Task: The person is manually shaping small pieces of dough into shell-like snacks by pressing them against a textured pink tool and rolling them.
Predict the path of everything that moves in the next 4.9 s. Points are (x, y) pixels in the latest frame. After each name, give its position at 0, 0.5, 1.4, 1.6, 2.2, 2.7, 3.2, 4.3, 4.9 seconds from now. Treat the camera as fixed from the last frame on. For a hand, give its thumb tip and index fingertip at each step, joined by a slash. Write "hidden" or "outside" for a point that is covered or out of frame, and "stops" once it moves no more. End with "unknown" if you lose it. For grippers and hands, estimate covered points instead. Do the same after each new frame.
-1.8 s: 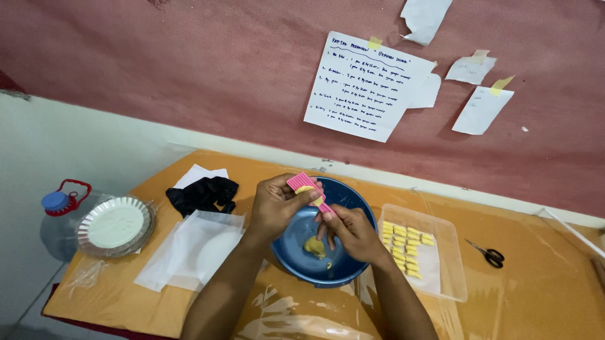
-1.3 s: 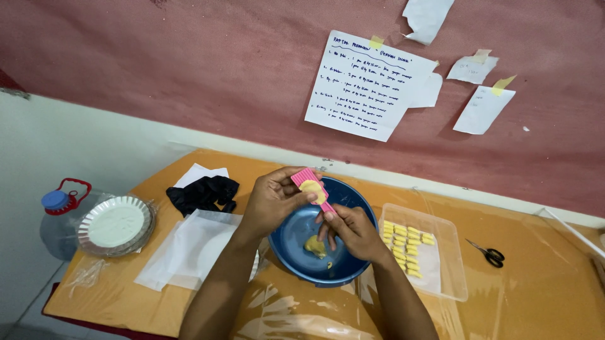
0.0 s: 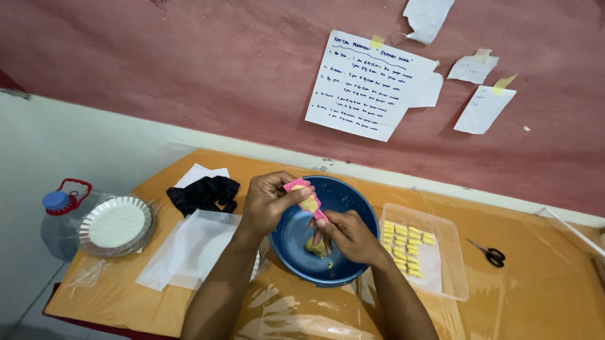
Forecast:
pink ridged paddle tool: (305, 197) (311, 192) (310, 194) (309, 196) (313, 190) (315, 189) (315, 190) (318, 186) (330, 174)
small yellow dough piece: (305, 198) (312, 194) (309, 195) (308, 196) (312, 189) (314, 188) (314, 188) (316, 183) (329, 171)
left hand: (311, 190)/(306, 187) (313, 188)/(307, 171) (305, 182)/(305, 175) (303, 180)/(303, 175) (305, 181)/(305, 171) (314, 188)/(313, 174) (316, 193)/(314, 178) (328, 195)/(327, 188) (334, 198)/(332, 181)
right hand: (320, 219)/(312, 235) (327, 212)/(316, 228) (325, 212)/(316, 227) (325, 214)/(315, 231) (329, 210)/(319, 229) (334, 209)/(326, 229) (331, 212)/(323, 219) (331, 213)/(320, 223) (335, 204)/(327, 210)

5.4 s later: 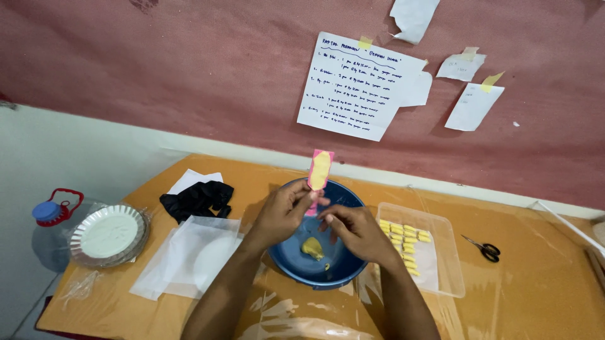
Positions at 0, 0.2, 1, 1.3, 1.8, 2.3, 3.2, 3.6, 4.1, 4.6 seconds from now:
pink ridged paddle tool: (319, 177) (322, 176) (336, 202) (334, 207) (333, 201) (336, 205) (331, 202) stops
small yellow dough piece: (320, 170) (325, 173) (342, 201) (339, 207) (339, 202) (340, 207) (338, 202) stops
left hand: (318, 195)/(324, 196) (307, 197)/(313, 195) (311, 224)/(317, 214) (312, 225)/(318, 214) (305, 224)/(313, 210) (307, 225)/(316, 212) (302, 226)/(313, 207) (300, 224)/(310, 203) (298, 224)/(309, 208) (299, 225)/(309, 209)
right hand: (328, 214)/(316, 221) (344, 199)/(355, 186) (326, 209)/(358, 165) (314, 222)/(350, 166) (324, 213)/(355, 163) (316, 216)/(351, 162) (324, 211)/(356, 163) (333, 206)/(366, 159) (325, 216)/(351, 167) (329, 209)/(355, 163)

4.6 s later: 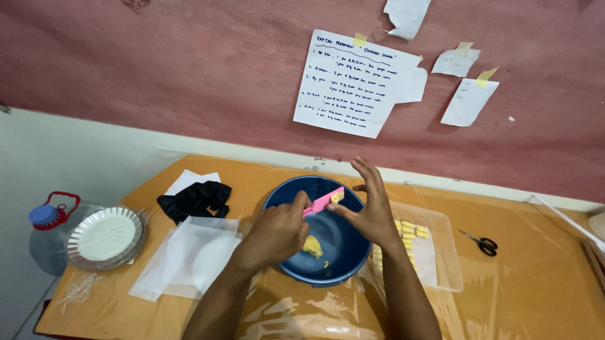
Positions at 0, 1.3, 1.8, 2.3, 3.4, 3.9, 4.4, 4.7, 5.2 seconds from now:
pink ridged paddle tool: (324, 200) (321, 199) (315, 194) (318, 197) (311, 175) (309, 175) (291, 167) (290, 170) (293, 175)
small yellow dough piece: (337, 197) (353, 186) (441, 185) (426, 236) (421, 242) stops
large yellow dough lump: (311, 246) (311, 246) (311, 246) (311, 246) (311, 246) (308, 236) (309, 197) (309, 203) (314, 205)
left hand: (296, 223)/(306, 208) (296, 220)/(302, 206) (288, 216)/(295, 202) (289, 218)/(297, 206) (314, 201)/(306, 200) (315, 202)/(304, 201) (317, 204)/(290, 197) (323, 216)/(292, 201) (325, 213)/(298, 203)
right hand: (326, 207)/(351, 160) (356, 189)/(353, 184) (443, 193)/(448, 185) (425, 242)/(426, 239) (332, 252)/(326, 239) (317, 245)/(309, 228) (322, 208)/(326, 192) (325, 208)/(329, 197) (330, 209)/(335, 205)

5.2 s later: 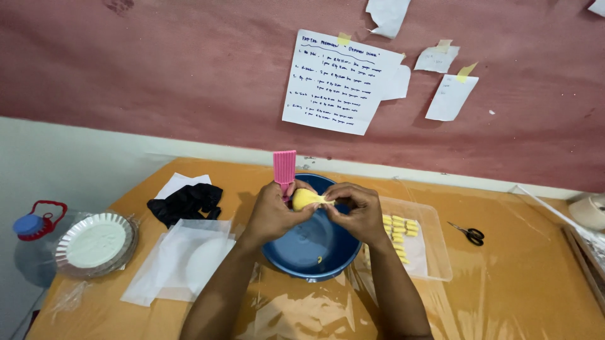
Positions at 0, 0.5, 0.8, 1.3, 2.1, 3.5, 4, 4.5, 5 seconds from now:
pink ridged paddle tool: (285, 172) (255, 161) (308, 183) (316, 194) (322, 193) (328, 208) (328, 208) (325, 201) (328, 201)
large yellow dough lump: (305, 199) (282, 186) (309, 214) (306, 242) stops
small yellow dough piece: (328, 201) (355, 186) (351, 183) (321, 196) (322, 196) (326, 211) (328, 209) (325, 202) (327, 203)
left hand: (317, 207)/(290, 199) (290, 194)/(268, 189) (317, 220)/(297, 210) (322, 209)/(309, 212) (316, 203)/(311, 220) (320, 225)/(320, 215) (320, 227)/(317, 221) (310, 225)/(314, 215) (314, 225)/(315, 216)
right hand: (322, 204)/(327, 199) (354, 187)/(360, 184) (351, 187)/(356, 180) (320, 199)/(323, 195) (327, 200)/(340, 188) (329, 197)/(320, 214) (323, 199)/(320, 217) (328, 198)/(317, 215) (325, 197)/(321, 212)

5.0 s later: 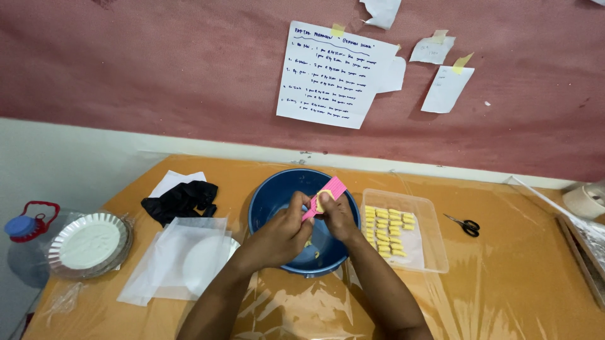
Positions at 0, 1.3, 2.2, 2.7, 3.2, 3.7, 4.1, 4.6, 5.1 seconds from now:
pink ridged paddle tool: (324, 197) (326, 194) (323, 181) (328, 193) (304, 192) (306, 193) (304, 189) stops
small yellow dough piece: (323, 199) (324, 197) (321, 186) (328, 191) (307, 195) stops
left hand: (310, 222)/(311, 213) (315, 220)/(315, 209) (313, 204)/(313, 197) (313, 198)/(312, 187) (304, 188)/(299, 181) (308, 191)/(299, 188) stops
right hand: (321, 193)/(317, 209) (326, 192)/(321, 214) (329, 194)/(316, 194) (324, 198)/(322, 195) (317, 205)/(308, 198) (310, 202)/(307, 199) (307, 202)/(306, 208) (310, 201)/(308, 212) (310, 203)/(309, 214)

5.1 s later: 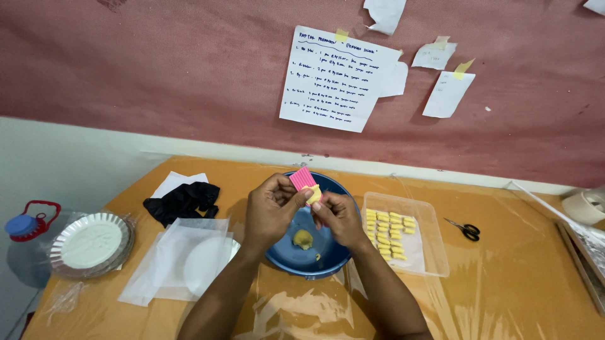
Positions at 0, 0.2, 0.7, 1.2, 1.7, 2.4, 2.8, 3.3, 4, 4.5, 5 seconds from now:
pink ridged paddle tool: (307, 188) (310, 191) (312, 195) (308, 183) (302, 182) (296, 190) (303, 197) (301, 192) (301, 187) (301, 183) (296, 181)
small yellow dough piece: (312, 194) (315, 196) (316, 197) (311, 188) (305, 186) (299, 191) (308, 202) (306, 197) (305, 191) (304, 186) (294, 181)
left hand: (311, 191)/(299, 190) (314, 193)/(302, 192) (314, 192)/(302, 189) (319, 195)/(316, 186) (314, 189)/(309, 185) (313, 197)/(310, 184) (302, 215)/(304, 180) (305, 206)/(307, 183) (313, 195)/(307, 173) (318, 202)/(309, 172) (306, 182)/(300, 167)
right hand: (313, 203)/(312, 215) (315, 203)/(314, 216) (314, 200)/(312, 219) (322, 197)/(314, 213) (318, 202)/(304, 207) (316, 208)/(303, 217) (327, 216)/(317, 223) (321, 212)/(305, 218) (322, 206)/(304, 209) (321, 203)/(303, 204) (312, 204)/(304, 198)

